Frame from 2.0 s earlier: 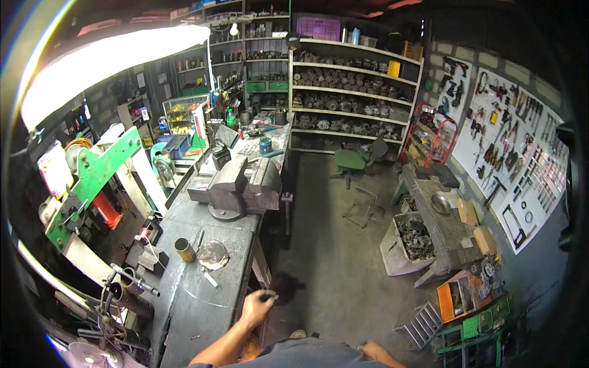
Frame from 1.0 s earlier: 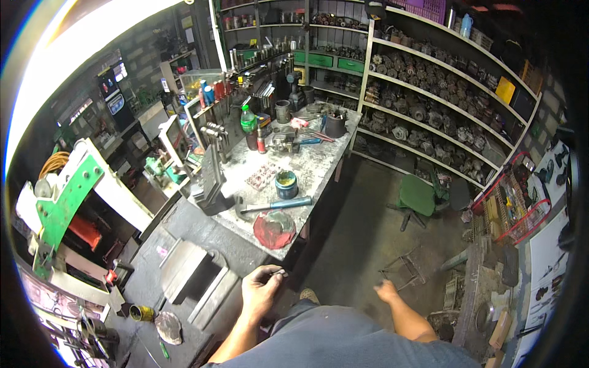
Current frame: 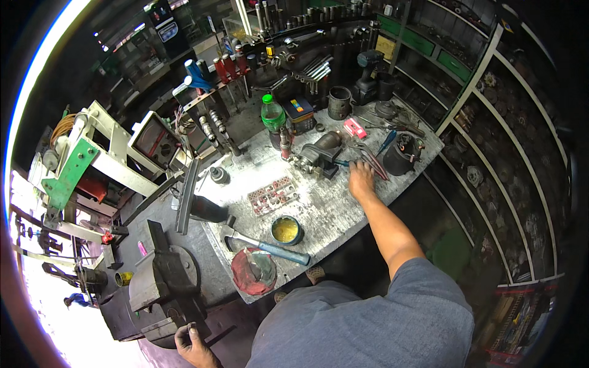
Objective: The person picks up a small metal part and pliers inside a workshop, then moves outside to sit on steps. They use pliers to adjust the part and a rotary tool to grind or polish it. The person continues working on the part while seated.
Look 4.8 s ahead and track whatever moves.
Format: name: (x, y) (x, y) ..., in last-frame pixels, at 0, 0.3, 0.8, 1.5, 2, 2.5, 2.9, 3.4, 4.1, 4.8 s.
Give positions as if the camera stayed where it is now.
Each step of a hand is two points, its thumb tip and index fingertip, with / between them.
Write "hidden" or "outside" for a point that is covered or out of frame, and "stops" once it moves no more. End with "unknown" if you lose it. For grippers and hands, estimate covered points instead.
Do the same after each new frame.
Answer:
small metal part: (191, 326) (196, 324) (208, 289) (272, 289) (243, 340) (200, 367) (182, 367) (149, 323) (153, 314) (151, 321)
dark-handled pliers: (405, 127) (405, 127) (405, 127) hidden hidden (274, 272) (181, 278) (164, 274) (163, 296) (154, 301)
left hand: (190, 328)/(188, 326) (197, 326)/(194, 323) (209, 291)/(206, 291) (277, 292)/(271, 292) (245, 343)/(242, 343) outside outside (150, 326)/(148, 324) (151, 318)/(153, 315) (150, 324)/(151, 321)
right hand: (353, 172)/(352, 163) (358, 172)/(358, 163) (420, 136)/(425, 125) (416, 125)/(420, 120) (408, 91)/(420, 82) (279, 285)/(261, 281) (181, 302)/(186, 297) (157, 306)/(158, 291) (161, 315)/(148, 305) (145, 311)/(141, 305)

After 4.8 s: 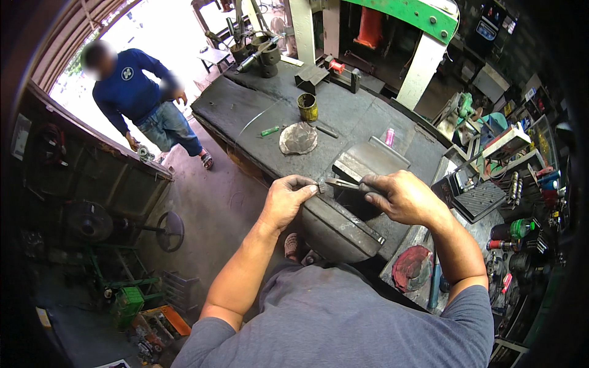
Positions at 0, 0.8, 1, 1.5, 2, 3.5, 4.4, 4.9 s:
small metal part: (319, 188) (322, 187) (322, 188) (322, 188) (322, 188) (322, 188) (311, 175) (328, 168)
dark-handled pliers: (354, 186) (353, 183) (354, 184) (354, 182) (352, 181) (351, 191) (384, 188) (379, 194)
left hand: (315, 188)/(316, 185) (317, 186)/(318, 184) (318, 186)/(318, 184) (316, 187)/(316, 185) (317, 188)/(318, 186) (316, 189)/(317, 187) (307, 174)/(308, 170) (325, 164)/(324, 164)
right hand: (368, 198)/(363, 184) (365, 199)/(362, 185) (365, 198)/(364, 184) (368, 195)/(364, 179) (364, 194)/(360, 178) (364, 203)/(363, 189) (396, 206)/(397, 189) (391, 212)/(390, 192)

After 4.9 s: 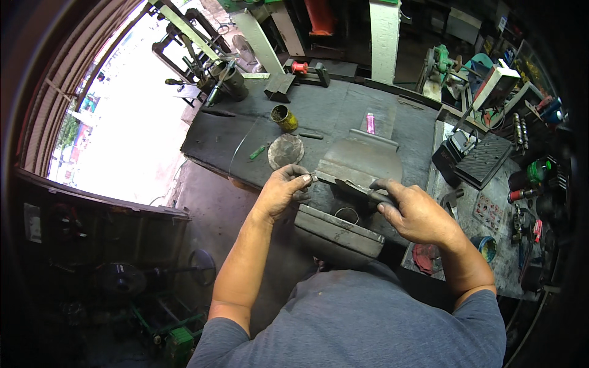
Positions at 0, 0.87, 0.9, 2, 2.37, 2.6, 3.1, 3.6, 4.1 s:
small metal part: (313, 178) (307, 204) (308, 204) (317, 201) (315, 201) (315, 201) (316, 200) (316, 201) (301, 205)
dark-handled pliers: (366, 192) (342, 202) (341, 202) (332, 189) (334, 196) (335, 196) (338, 193) (335, 190) (347, 175)
left hand: (308, 175)/(309, 174) (300, 206)/(299, 208) (302, 207)/(300, 208) (309, 204)/(309, 202) (308, 204)/(308, 202) (308, 204)/(307, 202) (309, 202)/(308, 200) (308, 203)/(308, 200) (299, 205)/(302, 202)
right hand: (383, 208)/(378, 187) (363, 215)/(352, 193) (361, 216)/(350, 195) (353, 201)/(339, 187) (358, 201)/(342, 188) (358, 202)/(343, 189) (357, 202)/(344, 187) (356, 204)/(342, 190) (356, 190)/(353, 161)

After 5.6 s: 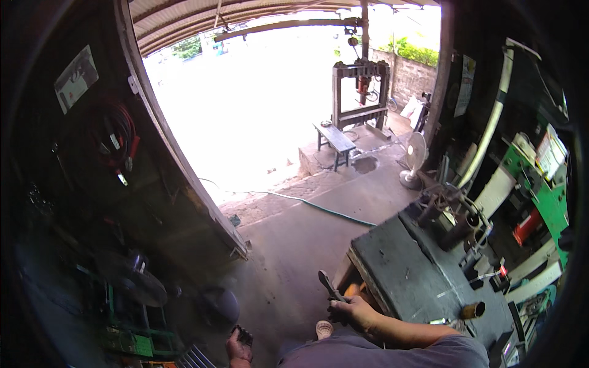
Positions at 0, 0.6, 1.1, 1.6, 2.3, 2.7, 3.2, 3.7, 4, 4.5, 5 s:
small metal part: (238, 329) (228, 235) (240, 187) (236, 174) (227, 165) (242, 161) (254, 184) (250, 178) (247, 179) (250, 177) hidden
dark-handled pliers: (332, 290) (292, 210) (287, 193) (277, 159) (253, 154) (262, 158) (264, 175) (255, 167) (257, 162) (313, 201) (313, 204)
left hand: (236, 328)/(237, 329) (227, 234)/(228, 232) (239, 189)/(240, 187) (235, 173)/(236, 174) (226, 164)/(227, 166) (240, 160)/(241, 162) (254, 183)/(255, 184) (249, 178)/(250, 178) (246, 178)/(247, 179) (249, 177)/(250, 177) (232, 203)/(233, 205)
right hand: (331, 302)/(330, 308) (292, 221)/(295, 229) (289, 202)/(291, 205) (281, 165)/(284, 166) (257, 161)/(261, 161) (259, 163)/(263, 167) (262, 180)/(265, 184) (255, 173)/(257, 176) (257, 167)/(257, 170) (312, 207)/(317, 208) (304, 216)/(309, 214)

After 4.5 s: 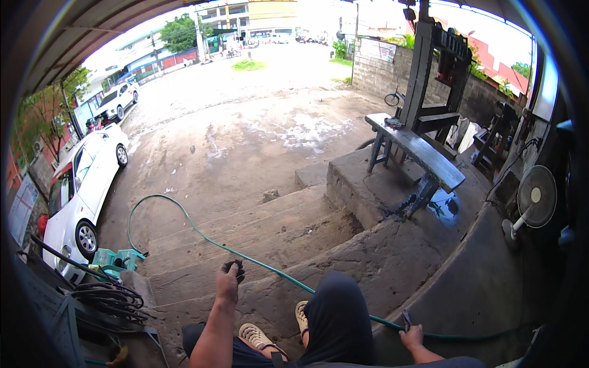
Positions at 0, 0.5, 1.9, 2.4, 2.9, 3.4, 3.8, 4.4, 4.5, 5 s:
small metal part: (237, 264) hidden hidden hidden (243, 269) (230, 251) (250, 266) (255, 262) (243, 259) (229, 257)
dark-handled pliers: (407, 321) (409, 330) (409, 330) (409, 330) (411, 322) (334, 226) (262, 245) (267, 239) (264, 243) (251, 260)
left hand: (234, 263)/(238, 262) (193, 367)/(196, 365) outside outside/(195, 365) (238, 269)/(240, 267) (230, 255)/(222, 245) (251, 271)/(247, 261) (249, 262)/(248, 257) (236, 260)/(235, 255) (224, 258)/(220, 251)
right hand: (399, 330)/(408, 330) (391, 365)/(401, 356) outside/(400, 361) (402, 354)/(418, 341) (402, 333)/(421, 325) (335, 236)/(331, 223) (256, 265)/(260, 258) (258, 257)/(261, 256) (263, 261)/(269, 252) (270, 274)/(265, 269)

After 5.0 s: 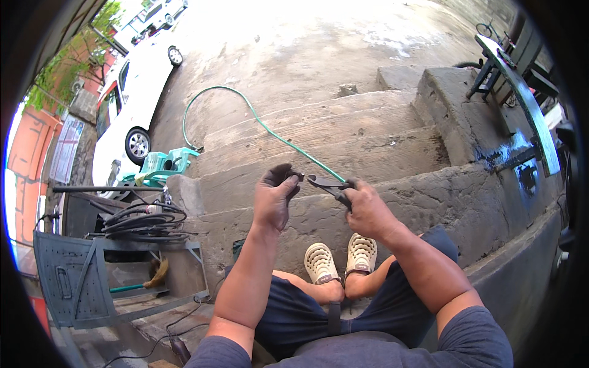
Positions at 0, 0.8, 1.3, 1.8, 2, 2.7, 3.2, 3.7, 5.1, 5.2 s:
small metal part: (300, 176) (308, 179) (308, 177) (309, 178) (310, 178) (309, 181) (307, 176) (305, 174) (327, 185) (327, 185)
dark-handled pliers: (332, 187) (332, 191) (332, 190) (333, 191) (336, 191) (337, 192) (333, 192) (340, 185) (352, 162) (354, 162)
left hand: (293, 178)/(287, 165) (303, 180)/(303, 169) (303, 179)/(302, 169) (304, 178)/(301, 168) (304, 177)/(302, 168) (301, 178)/(301, 172) (300, 175)/(297, 167) (299, 176)/(296, 164) (320, 186)/(316, 178) (320, 187)/(316, 179)
right hand: (352, 208)/(347, 199) (338, 211)/(344, 204) (336, 210)/(344, 205) (339, 208)/(345, 202) (341, 210)/(347, 204) (342, 213)/(351, 208) (335, 211)/(346, 207) (344, 204)/(353, 201) (344, 189)/(347, 188) (345, 188)/(348, 189)

